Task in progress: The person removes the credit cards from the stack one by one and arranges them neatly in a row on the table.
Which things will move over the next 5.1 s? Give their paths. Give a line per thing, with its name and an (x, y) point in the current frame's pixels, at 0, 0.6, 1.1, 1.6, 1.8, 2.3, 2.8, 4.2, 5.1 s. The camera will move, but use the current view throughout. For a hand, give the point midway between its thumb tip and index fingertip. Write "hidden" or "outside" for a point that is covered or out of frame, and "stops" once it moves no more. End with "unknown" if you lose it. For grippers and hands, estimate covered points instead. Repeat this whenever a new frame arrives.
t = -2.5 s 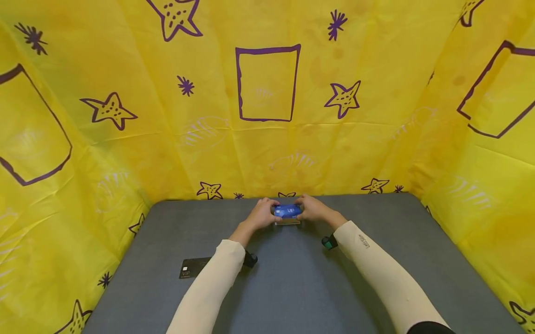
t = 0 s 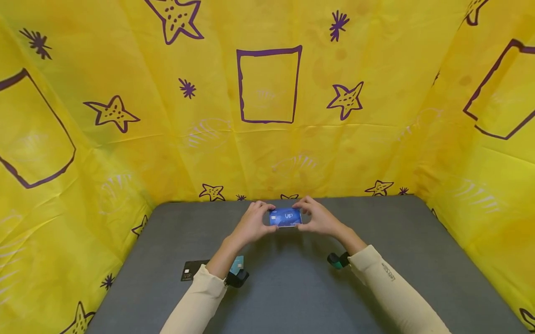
dark blue credit card: (285, 217) (278, 226) (274, 232) (269, 238) (268, 240) (263, 246) (260, 251) (259, 260) (259, 263)
left hand: (274, 220) (266, 230) (261, 235) (257, 241) (255, 245) (251, 250) (248, 256) (247, 266) (245, 268)
right hand: (291, 220) (285, 229) (280, 234) (275, 240) (273, 243) (268, 248) (265, 254) (263, 263) (264, 266)

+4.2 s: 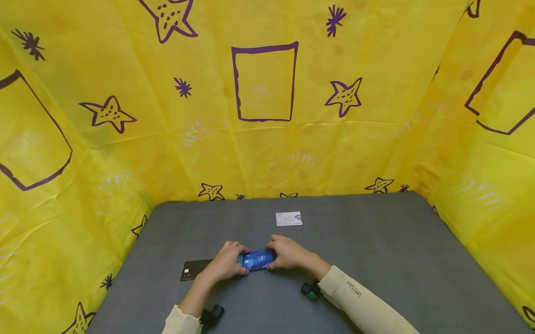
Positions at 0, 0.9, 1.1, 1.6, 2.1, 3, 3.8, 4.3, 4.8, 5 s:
left hand: (246, 265) (244, 268) (244, 268) (244, 268) (244, 267) (261, 230) (276, 224) (279, 221) stops
right hand: (262, 263) (263, 266) (263, 266) (262, 266) (262, 265) (283, 227) (291, 220) stops

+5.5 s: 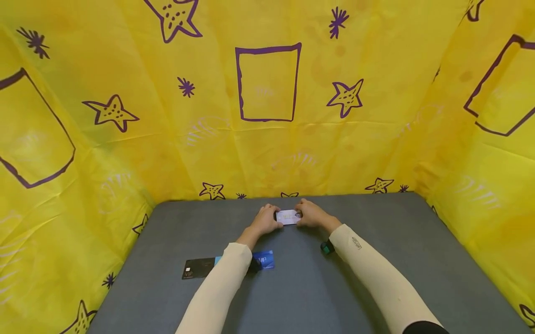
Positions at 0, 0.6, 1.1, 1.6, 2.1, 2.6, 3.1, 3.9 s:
white credit card: (288, 217) (289, 216) (288, 215) (286, 212) (284, 210) (283, 211) (283, 214) (284, 234)
left hand: (279, 219) (279, 218) (277, 217) (275, 215) (272, 213) (270, 214) (270, 217) (272, 239)
right hand: (293, 219) (293, 217) (292, 216) (291, 214) (288, 212) (287, 213) (287, 216) (289, 236)

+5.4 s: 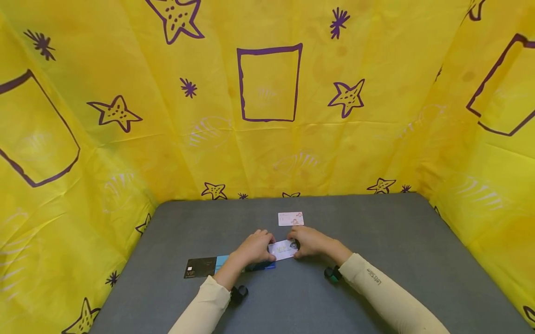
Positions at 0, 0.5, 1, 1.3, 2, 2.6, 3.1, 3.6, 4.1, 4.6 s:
left hand: (272, 254) (275, 256) (278, 258) (279, 259) (279, 261) (278, 261) (278, 261) (278, 262) (274, 244) (273, 230)
right hand: (288, 252) (291, 252) (295, 254) (296, 257) (296, 259) (295, 259) (294, 259) (294, 260) (296, 239) (297, 225)

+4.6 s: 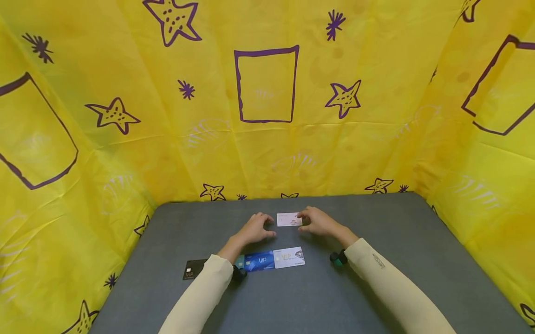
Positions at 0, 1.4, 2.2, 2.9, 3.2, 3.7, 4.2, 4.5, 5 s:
left hand: (272, 230) (279, 221) (280, 223) (279, 223) (279, 223) (279, 221) (278, 219) stops
right hand: (296, 226) (293, 221) (294, 224) (293, 222) (293, 222) (293, 220) (292, 218) stops

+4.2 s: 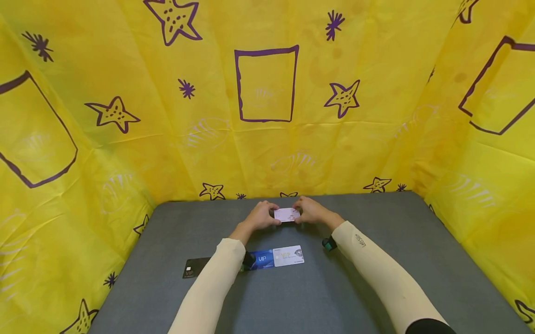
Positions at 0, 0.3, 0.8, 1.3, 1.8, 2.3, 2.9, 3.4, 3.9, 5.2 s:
pale pink credit card: (287, 214) (286, 213) (287, 211) (286, 210) (288, 213) (295, 222) (309, 235) (315, 242) (317, 249) (317, 254)
left hand: (277, 218) (277, 216) (277, 214) (276, 213) (277, 217) (285, 226) (298, 239) (305, 248) (306, 255) (305, 261)
right hand: (292, 217) (291, 216) (292, 214) (291, 212) (294, 215) (302, 224) (316, 237) (323, 246) (323, 253) (323, 258)

